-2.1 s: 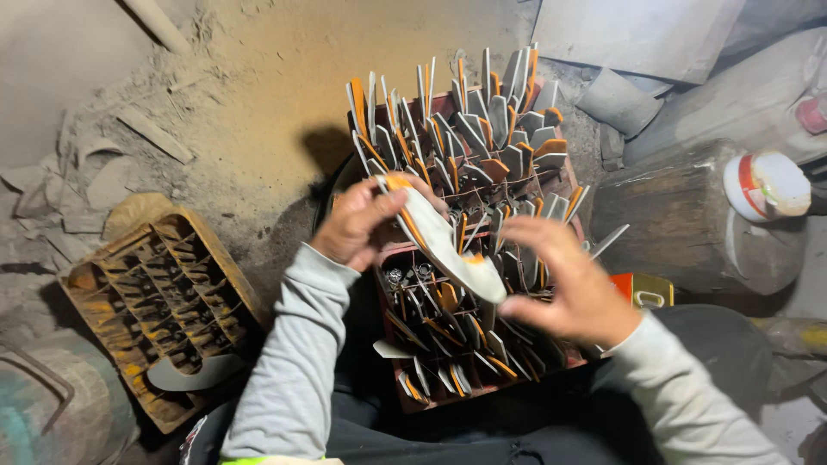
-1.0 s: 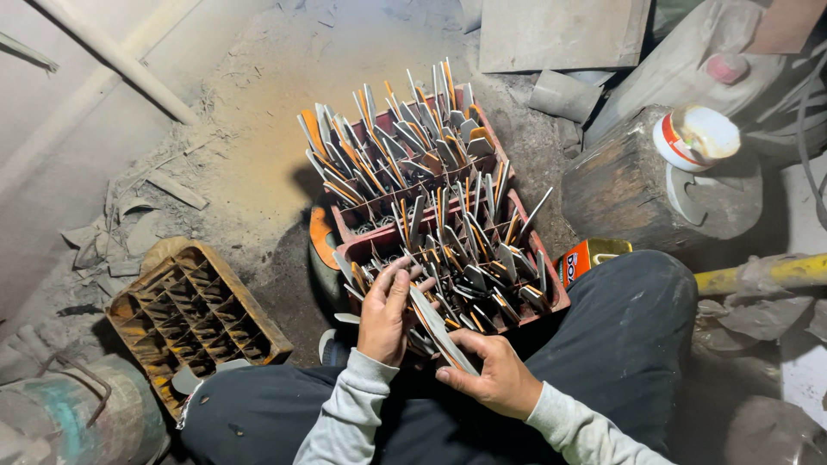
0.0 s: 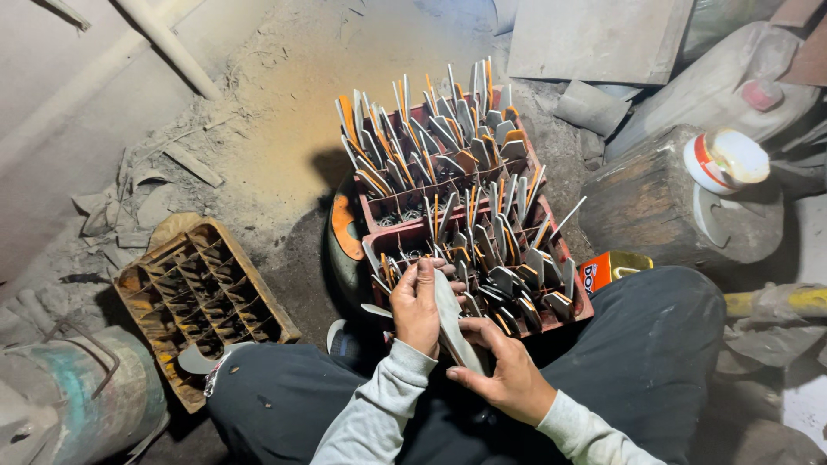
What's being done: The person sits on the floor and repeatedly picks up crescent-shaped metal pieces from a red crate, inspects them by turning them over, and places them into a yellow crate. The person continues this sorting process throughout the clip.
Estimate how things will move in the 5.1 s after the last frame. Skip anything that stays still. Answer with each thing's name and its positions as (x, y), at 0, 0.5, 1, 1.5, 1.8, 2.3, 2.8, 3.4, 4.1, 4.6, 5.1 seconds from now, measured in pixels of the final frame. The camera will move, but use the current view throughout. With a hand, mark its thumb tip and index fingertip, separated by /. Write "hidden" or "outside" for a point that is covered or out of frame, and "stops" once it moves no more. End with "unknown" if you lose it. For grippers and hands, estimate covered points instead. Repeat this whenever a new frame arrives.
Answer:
grey and orange crescent stack: (451, 323) (457, 315) (453, 313) (453, 318) (454, 318) (477, 293) (462, 305) (466, 299) (468, 304) (464, 308) (454, 306)
left hand: (426, 262)/(446, 261) (447, 264)/(454, 253) (431, 258)/(440, 249) (437, 260)/(451, 252) (432, 261)/(451, 249) (416, 256)/(420, 258) (403, 252)/(425, 267) (403, 255)/(420, 262) (414, 259)/(430, 264) (420, 264)/(433, 263) (426, 265)/(435, 250)
right hand: (451, 375)/(461, 325) (461, 366)/(465, 319) (468, 364)/(470, 325) (458, 384)/(470, 328) (466, 371)/(472, 324) (514, 344)/(507, 310) (496, 345)/(489, 315) (504, 328)/(521, 307) (472, 336)/(497, 291) (501, 322)/(475, 320) (482, 334)/(471, 322)

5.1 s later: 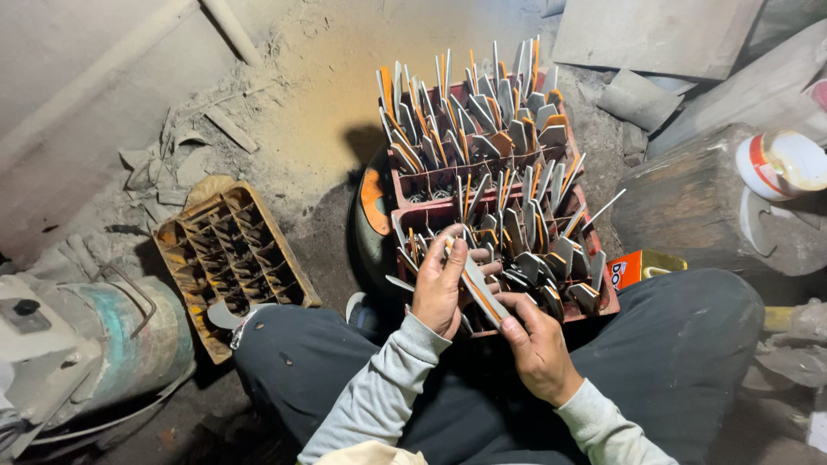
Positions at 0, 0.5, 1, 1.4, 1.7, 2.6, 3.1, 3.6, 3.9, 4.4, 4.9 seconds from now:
grey and orange crescent stack: (479, 287) (471, 296) (465, 289) (467, 299) (464, 302) (464, 304) (470, 297) (476, 321) (470, 307) (475, 316) (353, 314)
left hand: (455, 242)/(464, 229) (450, 237)/(461, 241) (449, 228)/(463, 235) (451, 232)/(470, 237) (442, 236)/(460, 250) (445, 238)/(457, 257) (455, 241)/(466, 259) (424, 233)/(465, 255) (429, 236)/(453, 268) (446, 248)/(471, 280) (333, 278)/(342, 270)
right hand: (507, 317)/(496, 304) (489, 334)/(481, 310) (480, 330)/(469, 308) (477, 343)/(466, 319) (476, 361)/(468, 325) (465, 333)/(476, 303) (474, 317)/(484, 302) (492, 307)/(481, 296) (496, 294)/(488, 308) (499, 293)/(487, 317) (455, 254)/(443, 235)

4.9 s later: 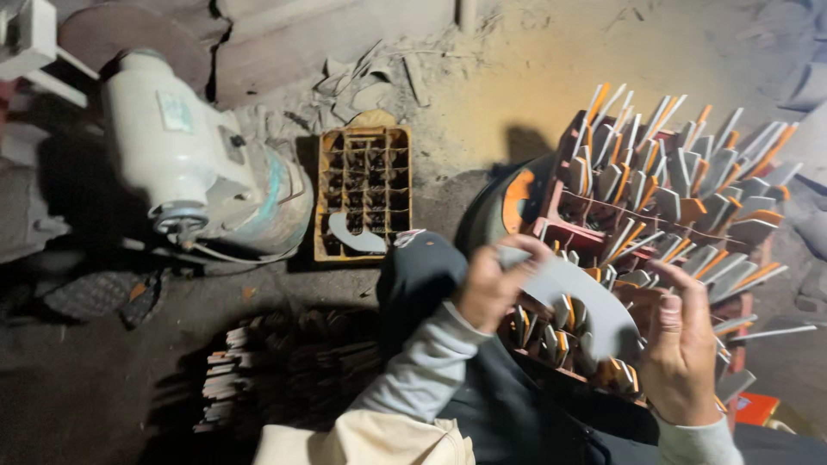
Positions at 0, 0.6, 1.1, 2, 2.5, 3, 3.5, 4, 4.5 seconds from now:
grey and orange crescent stack: (578, 292) (334, 231) (363, 202) (377, 210) stops
grey and orange crescent stack: hidden hidden hidden hidden hidden (615, 252) (634, 225) (674, 303) (668, 308)
left hand: (535, 253)/(538, 252) (325, 241)/(319, 240) (366, 197)/(363, 194) (629, 265)/(637, 238) (634, 268)/(636, 246) (651, 256)/(626, 244) (674, 170)/(641, 190) (685, 254)/(674, 264) (653, 273)/(653, 267)
right hand: (666, 298)/(652, 275) (570, 370)/(555, 357) (580, 386)/(574, 368) (581, 403)/(575, 387) (579, 402)/(574, 380) (579, 402)/(575, 378) (635, 383)/(637, 359) (659, 342)/(670, 343) (677, 347)/(689, 337)

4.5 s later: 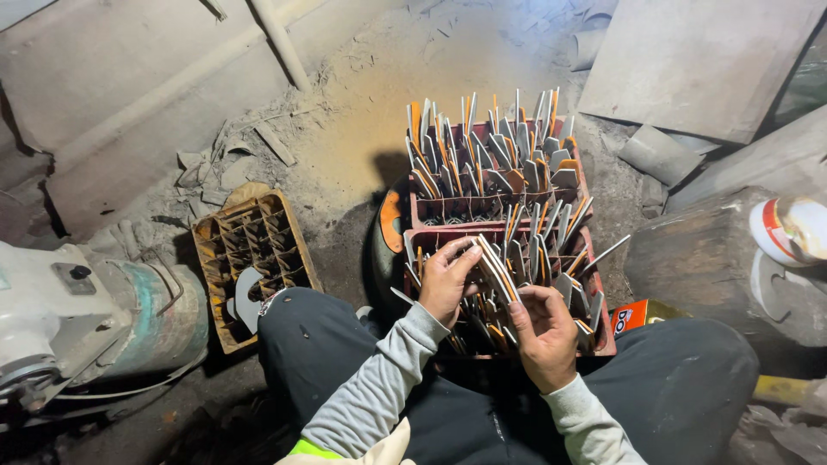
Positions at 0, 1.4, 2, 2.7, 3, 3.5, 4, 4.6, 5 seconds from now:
grey and orange crescent stack: (498, 274) (501, 292) (496, 295) (491, 289) (488, 286) (496, 282) (506, 281) (494, 279) (493, 283)
left hand: (476, 250)/(480, 243) (458, 243)/(471, 256) (443, 239)/(466, 253) (454, 236)/(469, 251) (455, 234)/(471, 250) (463, 230)/(482, 245) (482, 239)/(491, 237) (476, 241)/(484, 233) (473, 238)/(484, 237)
right hand: (512, 305)/(519, 292) (509, 307)/(528, 294) (507, 312)/(524, 287) (491, 312)/(515, 282) (506, 298)/(505, 281) (527, 291)/(507, 287) (524, 296)/(519, 285) (520, 300)/(511, 284) (511, 308)/(505, 288)

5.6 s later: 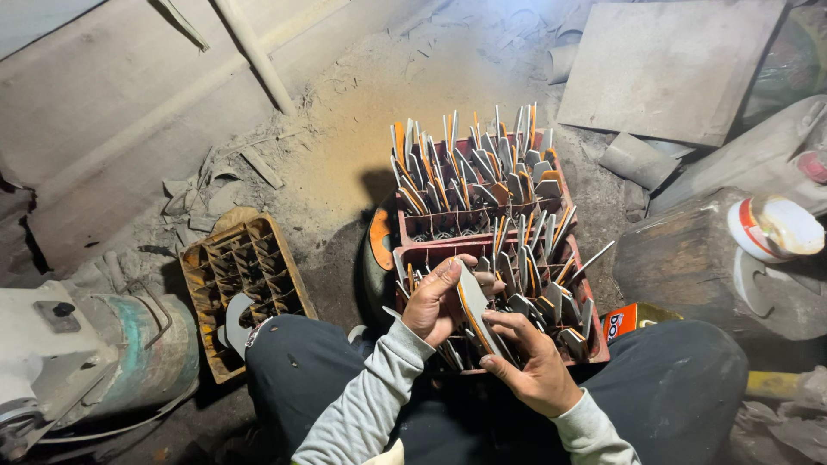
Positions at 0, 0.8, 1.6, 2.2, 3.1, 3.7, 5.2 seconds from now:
grey and orange crescent stack: (474, 307) (476, 313) (494, 322) (499, 316) (477, 374) (394, 336) (254, 292)
left hand: (451, 262)/(472, 259) (446, 258)/(465, 258) (486, 285)/(496, 279) (486, 286)/(487, 285) (468, 390)/(465, 376) (360, 367)/(367, 356) (481, 247)/(475, 207)
right hand: (484, 361)/(485, 316) (496, 373)/(498, 336) (494, 370)/(509, 351) (506, 339)/(516, 320) (485, 385)/(479, 363) (407, 271)/(406, 255) (549, 337)/(539, 324)

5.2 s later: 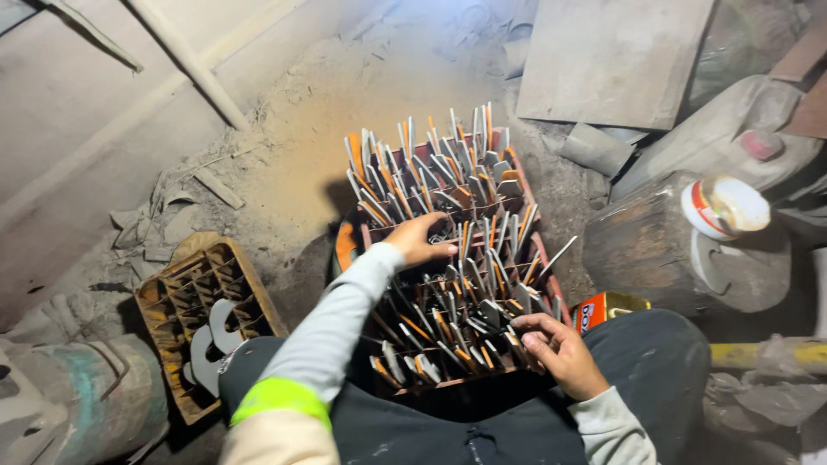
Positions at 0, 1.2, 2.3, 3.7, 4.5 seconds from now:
grey and orange crescent stack: hidden (472, 233) (488, 288) (468, 302) (476, 313)
left hand: (451, 252)/(442, 211) (471, 207)/(474, 193) (381, 258)/(394, 242) (402, 276)/(419, 281) (404, 279)/(425, 289)
right hand: (524, 339)/(513, 327) (521, 339)/(507, 323) (503, 318)/(509, 315) (511, 317)/(506, 310) (505, 314)/(515, 299)

